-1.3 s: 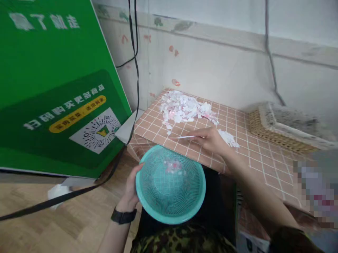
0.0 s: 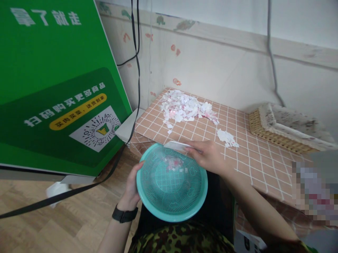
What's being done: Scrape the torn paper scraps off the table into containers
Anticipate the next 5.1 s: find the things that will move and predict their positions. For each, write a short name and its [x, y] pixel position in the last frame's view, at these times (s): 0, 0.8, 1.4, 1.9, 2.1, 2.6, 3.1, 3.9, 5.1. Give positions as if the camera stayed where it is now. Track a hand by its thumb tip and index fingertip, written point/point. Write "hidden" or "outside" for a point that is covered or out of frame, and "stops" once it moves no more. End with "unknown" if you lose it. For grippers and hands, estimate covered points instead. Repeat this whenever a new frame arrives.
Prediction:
white scraper card: [176, 147] [173, 126] [177, 136] [163, 134] [165, 131] [200, 129] [177, 132] [226, 131] [179, 114]
right hand: [187, 149]/[181, 145] [182, 130]/[177, 126] [190, 145]/[178, 138] [166, 146]/[162, 138] [167, 143]/[165, 135] [203, 140]/[200, 135] [182, 145]/[179, 136] [228, 138]/[223, 138] [181, 110]/[174, 107]

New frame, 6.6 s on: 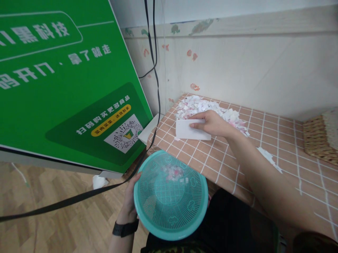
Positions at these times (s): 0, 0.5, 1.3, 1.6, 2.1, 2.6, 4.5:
white scraper card: [192, 129] [190, 132] [187, 137] [187, 141] [161, 143] [178, 132] [201, 133]
pile of white and pink paper scraps: [203, 109] [203, 109] [203, 109] [203, 109] [203, 109] [203, 109] [196, 112]
right hand: [193, 125]/[187, 122] [191, 128]/[185, 126] [188, 133]/[183, 132] [188, 136]/[183, 135] [171, 151]/[166, 149] [184, 129]/[178, 128] [204, 131]/[201, 132]

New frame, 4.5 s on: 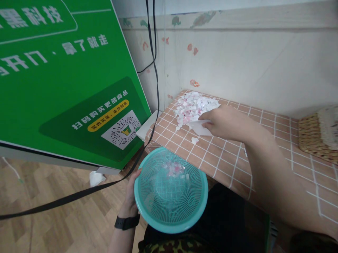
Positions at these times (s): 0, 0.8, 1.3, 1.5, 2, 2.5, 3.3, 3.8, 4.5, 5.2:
white scraper card: [200, 128] [204, 132] [202, 132] [202, 132] [200, 134] [201, 134] [201, 134] [193, 140] [200, 132] [196, 124]
right hand: [204, 126]/[201, 128] [204, 125]/[199, 127] [201, 125]/[195, 125] [201, 125]/[195, 124] [198, 128]/[192, 127] [199, 127]/[193, 127] [199, 128]/[196, 130] [193, 132]/[187, 132] [197, 124]/[194, 125] [200, 120]/[193, 119]

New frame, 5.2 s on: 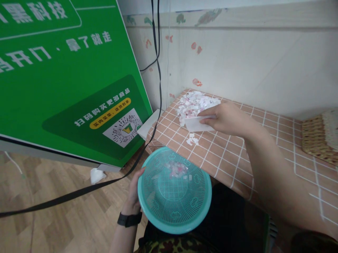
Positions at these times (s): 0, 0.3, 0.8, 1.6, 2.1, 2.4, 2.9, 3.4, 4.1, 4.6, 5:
teal plastic colander: [175, 190] [174, 190] [174, 190] [174, 190] [174, 191] [174, 191] [172, 186] [170, 186] [168, 186] [167, 185] [165, 185]
white scraper card: [199, 124] [190, 120] [199, 124] [197, 120] [203, 130] [197, 124] [181, 142] [207, 140] [205, 135] [219, 138] [191, 126]
pile of white and pink paper scraps: [198, 106] [200, 104] [198, 106] [198, 106] [198, 108] [200, 105] [204, 113] [204, 113] [205, 113] [204, 114] [201, 111]
left hand: [146, 169]/[150, 169] [146, 169]/[150, 169] [146, 169]/[150, 169] [146, 169]/[150, 169] [147, 169]/[150, 169] [146, 168]/[150, 168] [147, 165]/[149, 165] [148, 164]/[149, 164] [148, 166]/[148, 165] [146, 165]/[148, 165] [142, 164]/[144, 164]
right hand: [204, 119]/[196, 119] [197, 119]/[189, 116] [206, 122]/[197, 122] [205, 117]/[197, 115] [207, 125]/[199, 126] [204, 123]/[197, 123] [187, 157]/[184, 145] [208, 154]/[207, 141] [206, 148]/[204, 136] [225, 142]/[220, 134] [197, 128]/[195, 130]

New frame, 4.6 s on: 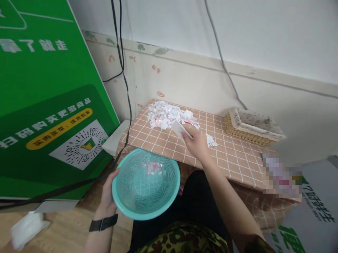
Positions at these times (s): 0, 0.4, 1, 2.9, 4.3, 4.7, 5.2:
white scraper card: [180, 131] [160, 126] [155, 127] [164, 127] [177, 129] [169, 130] [159, 148]
right hand: [184, 133]/[181, 129] [165, 127]/[163, 129] [161, 127]/[159, 127] [170, 124]/[167, 125] [180, 128]/[181, 131] [176, 132]/[177, 136] [164, 160]/[156, 153]

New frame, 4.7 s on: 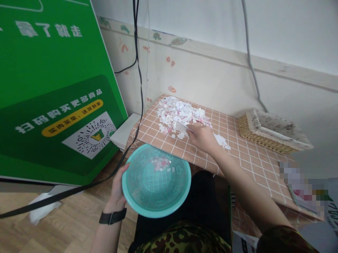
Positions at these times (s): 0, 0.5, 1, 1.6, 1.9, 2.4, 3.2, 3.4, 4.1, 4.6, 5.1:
teal plastic colander: [156, 181] [156, 180] [156, 181] [157, 181] [157, 181] [157, 181] [157, 182] [159, 183] [162, 185] stops
white scraper card: [182, 129] [171, 147] [195, 130] [192, 134] [201, 137] [189, 136] [195, 137] [200, 139] [207, 146] [203, 140] [207, 137]
left hand: [131, 165]/[133, 164] [131, 165]/[134, 165] [131, 165]/[133, 164] [132, 165]/[134, 164] [132, 165]/[134, 164] [131, 166]/[134, 165] [134, 166]/[137, 165] [135, 166]/[137, 166] [138, 166]/[140, 166] stops
right hand: [190, 131]/[190, 135] [176, 160]/[167, 151] [199, 140]/[197, 135] [197, 130]/[195, 128] [205, 135]/[204, 133] [195, 133]/[192, 132] [201, 134]/[199, 133] [204, 135]/[203, 134] [210, 140]/[208, 138] [209, 139]/[206, 137] [212, 135]/[210, 134]

